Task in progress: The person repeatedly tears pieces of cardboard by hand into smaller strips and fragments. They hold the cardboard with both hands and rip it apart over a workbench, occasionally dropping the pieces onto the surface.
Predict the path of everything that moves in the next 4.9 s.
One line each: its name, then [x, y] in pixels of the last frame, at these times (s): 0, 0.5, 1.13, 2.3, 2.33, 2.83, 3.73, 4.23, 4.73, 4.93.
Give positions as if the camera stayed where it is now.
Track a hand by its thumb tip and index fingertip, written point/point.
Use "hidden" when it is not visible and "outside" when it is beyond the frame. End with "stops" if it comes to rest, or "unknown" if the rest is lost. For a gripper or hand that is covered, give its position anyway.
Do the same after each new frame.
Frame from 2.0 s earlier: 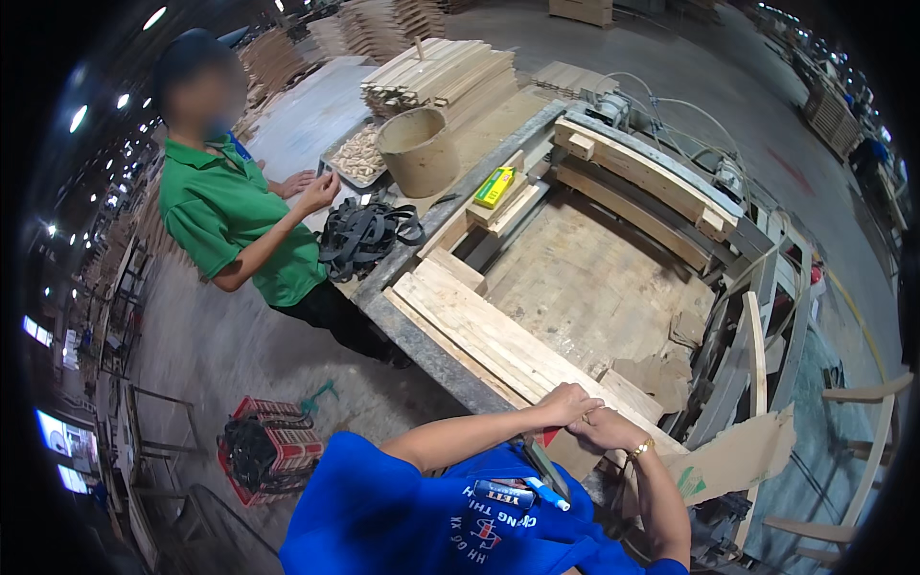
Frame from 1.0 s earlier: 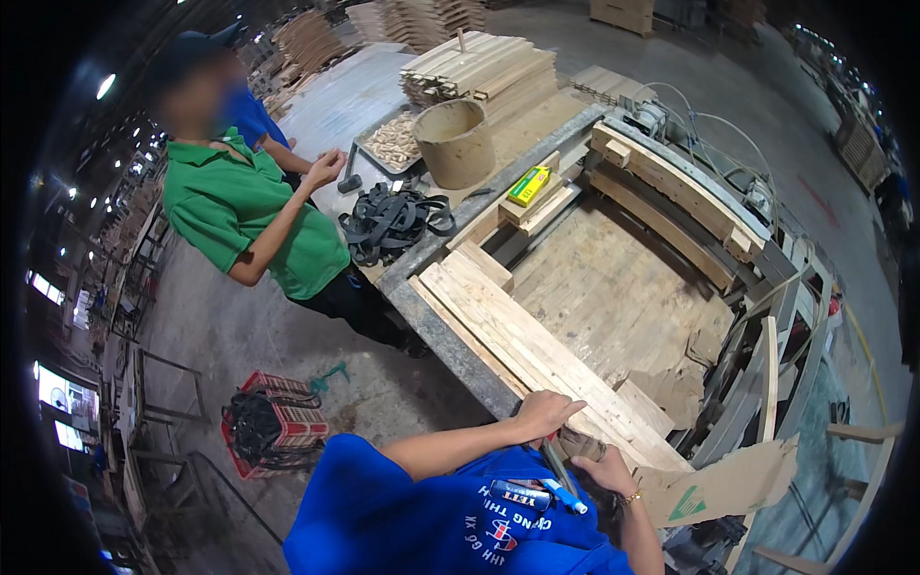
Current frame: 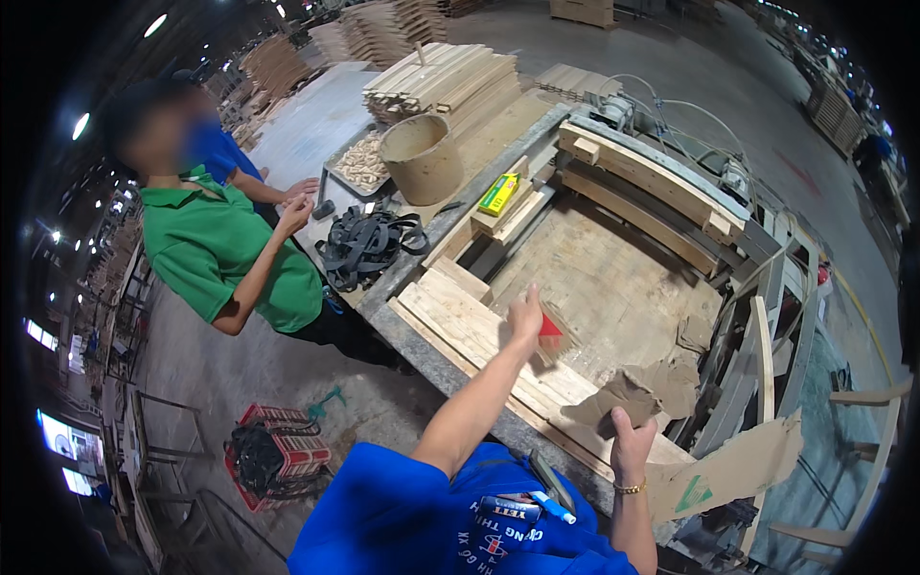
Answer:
cardboard strip with green logo: [723, 471] [723, 471] [706, 477] [702, 364] [680, 354] [563, 313] [563, 270] [588, 335] [526, 311] [553, 319]
left hand: [535, 283]/[534, 306] [567, 359]/[567, 369] [589, 387]/[585, 388] [669, 455]/[690, 435] [669, 450]/[688, 433] [633, 341]/[621, 322] [632, 255]/[629, 254] [626, 343]/[626, 328] [617, 370]/[606, 357] [628, 369]/[614, 362]
right hand: [613, 409]/[617, 398] [644, 400]/[669, 389] [759, 484]/[763, 482] [682, 445]/[685, 440] [675, 441]/[678, 433] [720, 352]/[731, 318] [690, 446]/[694, 437] [706, 373]/[703, 368] [603, 387]/[630, 377] [613, 387]/[617, 380]

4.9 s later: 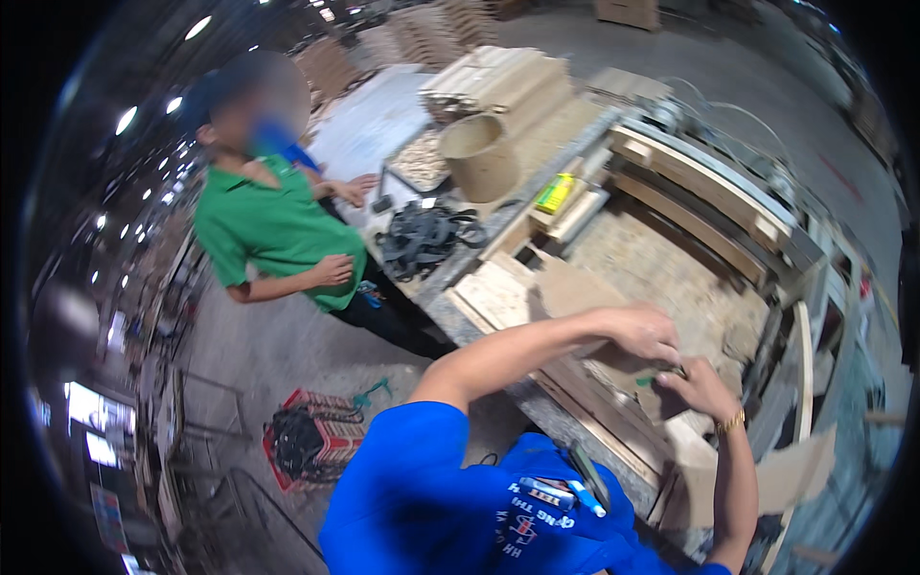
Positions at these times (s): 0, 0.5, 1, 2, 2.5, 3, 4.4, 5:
cardboard strip with green logo: [604, 316] [609, 348] [581, 334] [606, 372] [555, 343] [596, 318] [647, 348] [594, 408]
left hand: [674, 361]/[661, 354] [671, 329]/[655, 329] [621, 283]/[610, 291] [646, 404]/[648, 386] [598, 292]/[588, 303] [625, 308]/[631, 304] [618, 321]/[619, 316] [629, 393]/[617, 394]
right hand: [659, 378]/[663, 373] [685, 402]/[677, 379] [759, 394]/[762, 388] [666, 404]/[671, 400] [728, 411]/[723, 408] [700, 331]/[695, 326] [696, 356]/[694, 353] [623, 418]/[630, 425]

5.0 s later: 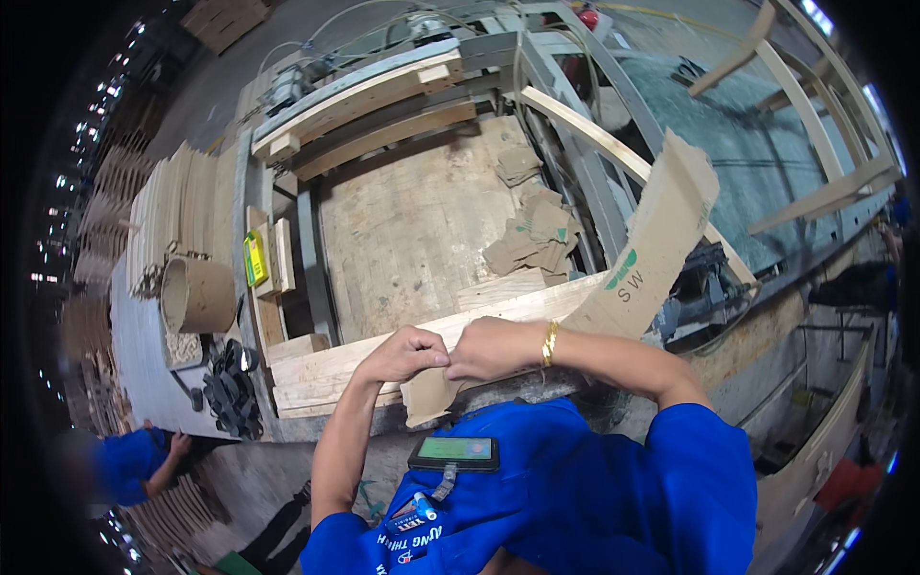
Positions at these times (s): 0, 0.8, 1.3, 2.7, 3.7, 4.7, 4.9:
cardboard strip printed SW: [647, 244] [649, 257] [649, 260] [305, 288] [446, 268] [298, 293] [349, 329]
torn cardboard fragment printed SW: hidden hidden hidden hidden hidden [515, 286] [489, 259]
left hand: [442, 346]/[435, 357] [405, 307]/[406, 299] [564, 341]/[565, 327] [282, 178]/[295, 180] [465, 191]/[437, 201] [264, 208]/[282, 229] [391, 239]/[403, 244]
right hand: [458, 373]/[473, 365] [632, 206]/[648, 190] [626, 337]/[635, 332] [479, 348]/[505, 344] [457, 261]/[462, 254] [529, 249]/[524, 254] [510, 225]/[498, 232]

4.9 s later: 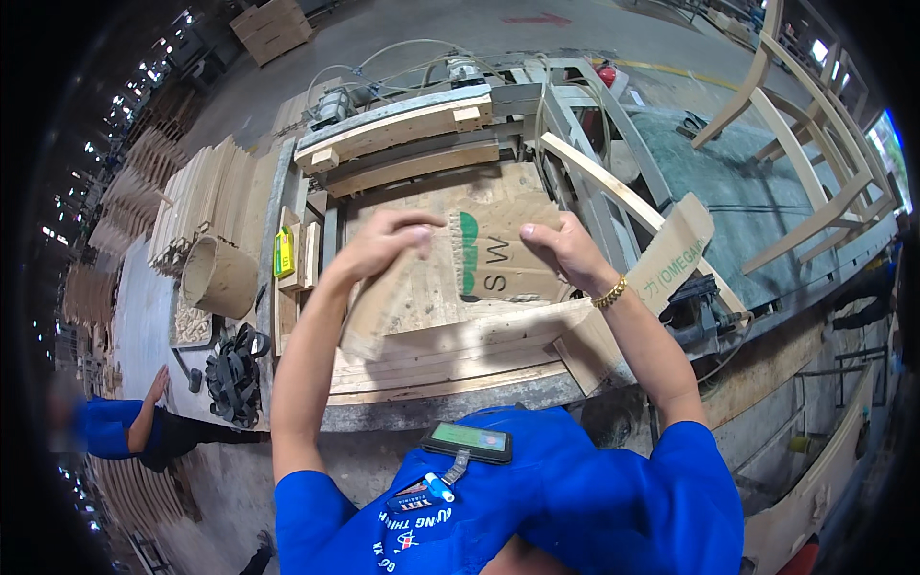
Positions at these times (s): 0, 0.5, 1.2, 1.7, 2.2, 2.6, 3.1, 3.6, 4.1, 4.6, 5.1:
cardboard strip printed SW: [381, 295] [423, 264] [479, 256] [438, 263] [355, 359] [405, 365] [405, 365] [405, 365] [411, 355] [398, 343] [355, 379]
torn cardboard fragment printed SW: [506, 252] [552, 235] hidden hidden hidden hidden [527, 270] stops
left hand: [428, 227]/[435, 237] [422, 171]/[416, 192] [465, 212]/[455, 222] [466, 219]/[451, 221] [429, 289]/[420, 296] [502, 295]/[496, 293] [445, 274]/[445, 285] [452, 318]/[432, 296] [457, 340]/[452, 320] [439, 289]/[424, 307] [392, 311]/[378, 326]
right hand: [525, 228]/[515, 236] [569, 213]/[579, 209] [525, 232]/[518, 226] [489, 262]/[505, 259] [544, 256]/[535, 249] [511, 301]/[517, 297] [492, 339]/[507, 331] [518, 267]/[527, 249] [472, 330]/[470, 318] [449, 331]/[459, 328] [526, 303]/[516, 305]

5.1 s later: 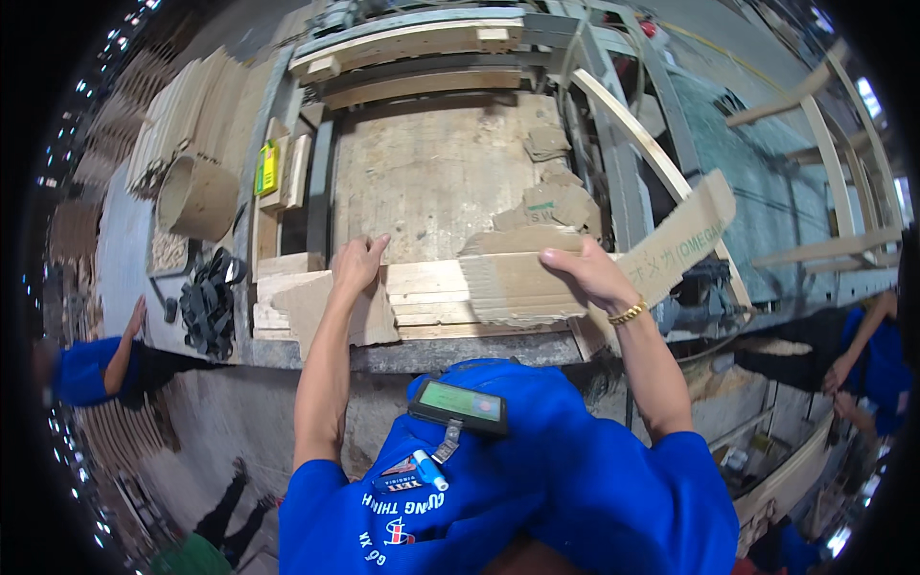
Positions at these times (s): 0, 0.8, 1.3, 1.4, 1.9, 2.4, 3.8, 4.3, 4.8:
cardboard strip printed SW: [338, 309] [334, 305] [334, 305] [334, 305] [339, 301] [414, 277] [350, 302] [350, 302] [362, 320]
left hand: [387, 236]/[369, 250] [476, 269]/[470, 276] [416, 208]/[412, 216] [468, 228]/[468, 230] [365, 307]/[347, 266] [438, 241]/[423, 240] [480, 258]/[468, 258] [410, 201]/[414, 216] [362, 326]/[351, 284]
right hand: [545, 253]/[531, 252] [478, 300]/[504, 295] [511, 311]/[509, 302] [486, 272]/[489, 256] [603, 170]/[637, 162] [460, 258]/[476, 251] [477, 285]/[502, 281] [474, 271]/[476, 264] [620, 174]/[634, 176]

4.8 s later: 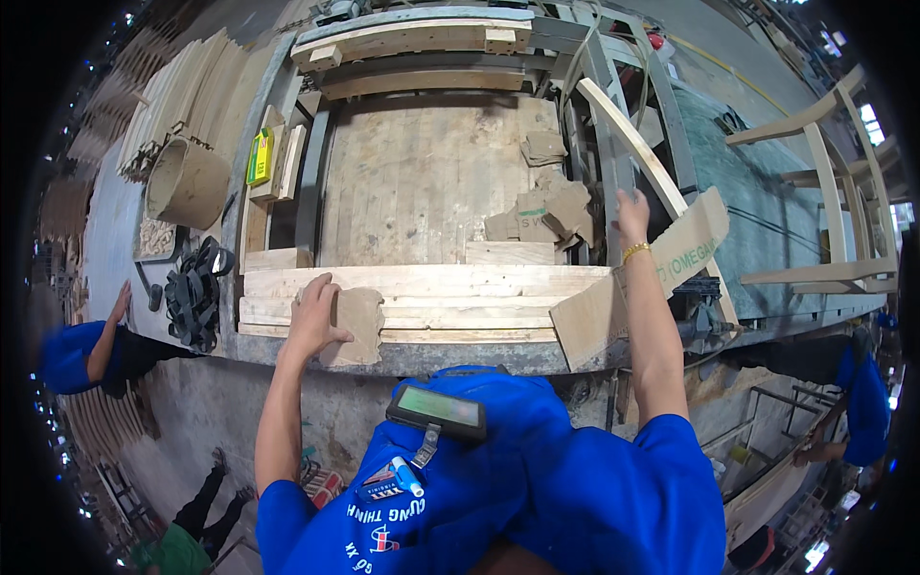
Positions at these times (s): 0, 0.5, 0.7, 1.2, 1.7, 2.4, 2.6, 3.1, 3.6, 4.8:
cardboard strip printed SW: [349, 325] [422, 329] [439, 326] [438, 290] [426, 332] [363, 243] [443, 229] hidden hidden hidden
cardboard strip printed OMEGA: [654, 273] [654, 273] [654, 273] [654, 273] [654, 273] [654, 273] [654, 273] [654, 273] [648, 274] [429, 315]
left hand: [348, 329]/[337, 286] [441, 254]/[434, 255] [436, 215]/[435, 205] [432, 258]/[422, 257] [432, 275]/[433, 281] [351, 204]/[348, 212] [402, 201]/[413, 203] [425, 217]/[434, 218] [591, 290]/[584, 264] [525, 282]/[520, 262]
right hand: [613, 184]/[627, 186] [444, 297]/[468, 288] [442, 283]/[477, 287] [464, 222]/[475, 169] [445, 291]/[465, 284] [497, 302]/[496, 292] [482, 224]/[489, 207] [599, 180]/[613, 176] [624, 312]/[626, 309] [540, 302]/[549, 270]

